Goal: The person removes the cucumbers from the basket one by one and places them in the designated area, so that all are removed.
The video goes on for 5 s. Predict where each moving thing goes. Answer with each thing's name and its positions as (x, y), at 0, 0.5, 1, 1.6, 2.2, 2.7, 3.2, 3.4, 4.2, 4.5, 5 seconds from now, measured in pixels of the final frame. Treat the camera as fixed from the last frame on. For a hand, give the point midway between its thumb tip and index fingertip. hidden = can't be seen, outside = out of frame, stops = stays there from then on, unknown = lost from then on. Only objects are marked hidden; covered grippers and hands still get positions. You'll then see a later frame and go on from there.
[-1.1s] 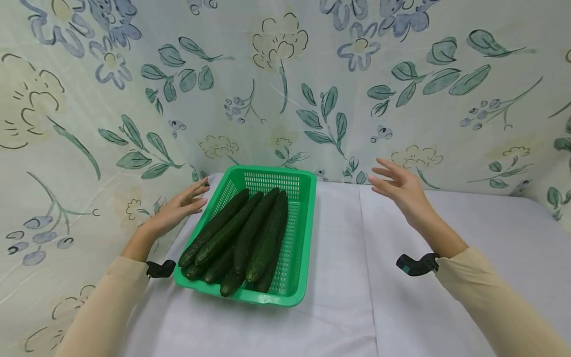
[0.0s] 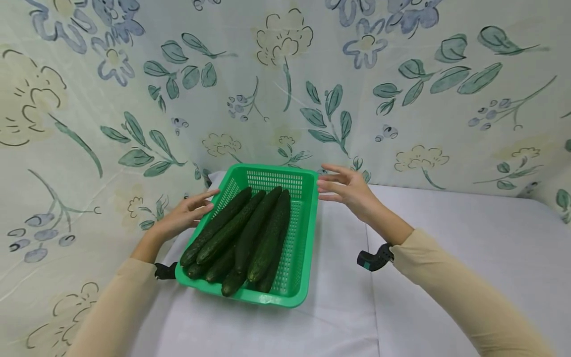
bumpy green cucumber with a pale tip: (271, 237) (271, 237) (271, 237) (271, 237) (271, 237) (269, 238) (269, 237) (271, 236) (274, 232) (277, 226) (290, 218)
right hand: (326, 174) (305, 177) (293, 188) (283, 199) (280, 207) (276, 210) (277, 210) (278, 206) (280, 198) (285, 193) (297, 186)

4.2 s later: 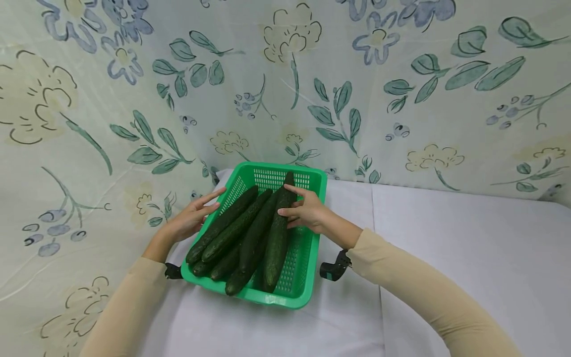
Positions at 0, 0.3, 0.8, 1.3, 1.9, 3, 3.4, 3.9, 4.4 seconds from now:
bumpy green cucumber with a pale tip: (279, 232) (283, 225) (295, 219) (316, 217) (335, 228) (343, 246) (341, 247) (340, 248) (337, 247)
right hand: (286, 197) (292, 193) (304, 185) (324, 185) (342, 197) (347, 218) stops

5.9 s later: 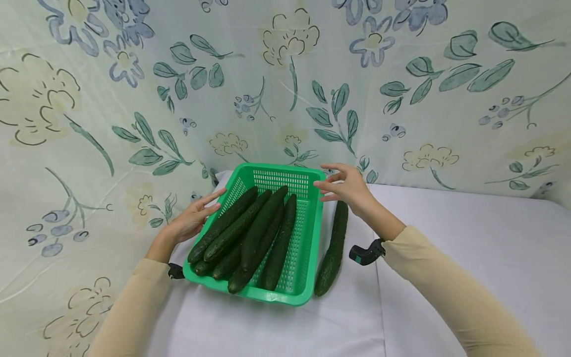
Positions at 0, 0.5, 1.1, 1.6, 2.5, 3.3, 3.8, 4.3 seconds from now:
right hand: (323, 174) (293, 175) (279, 187) (275, 193) (268, 200) (270, 202) (272, 199) (273, 197)

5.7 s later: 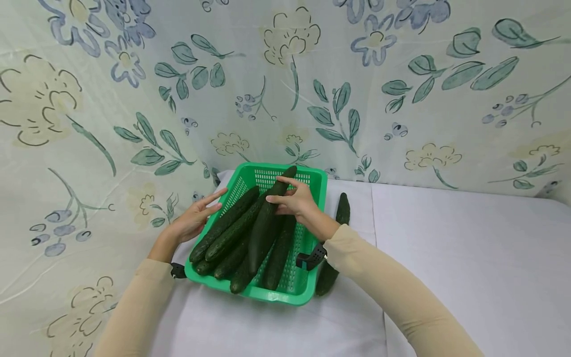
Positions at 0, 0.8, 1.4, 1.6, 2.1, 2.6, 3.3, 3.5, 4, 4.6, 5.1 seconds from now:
long curved dark cucumber: (266, 217) (291, 211) (323, 218) (331, 221) (350, 231) (357, 240) (361, 247) (361, 247) (360, 247) (363, 250) (366, 253)
right hand: (276, 187) (304, 177) (334, 185) (343, 188) (357, 198) (366, 205) (367, 214) (366, 215) (364, 216) (371, 219) (376, 221)

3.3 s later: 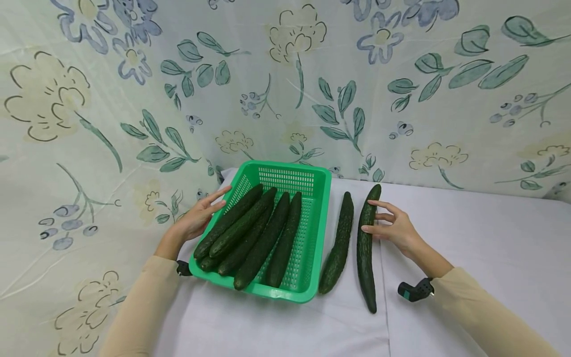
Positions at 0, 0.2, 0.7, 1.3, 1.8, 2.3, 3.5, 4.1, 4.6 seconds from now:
right hand: (371, 213) (370, 214) (369, 215) (375, 218) (380, 220) (385, 203) (321, 178) (299, 187) (290, 199)

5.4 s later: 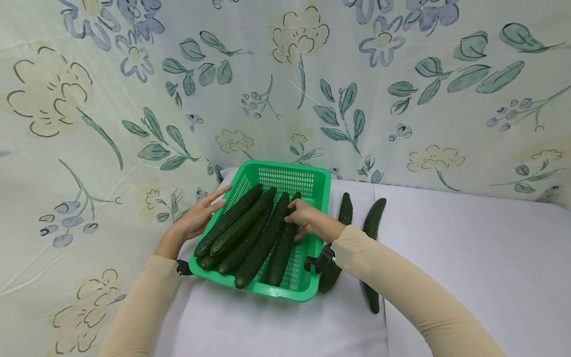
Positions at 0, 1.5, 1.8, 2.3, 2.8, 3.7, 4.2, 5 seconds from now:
thick straight dark cucumber: (286, 240) (282, 238) (279, 238) (280, 236) (280, 233) (285, 221) (303, 219) (338, 223)
right hand: (290, 213) (287, 213) (286, 211) (286, 209) (286, 206) (296, 191) (311, 186) (345, 186)

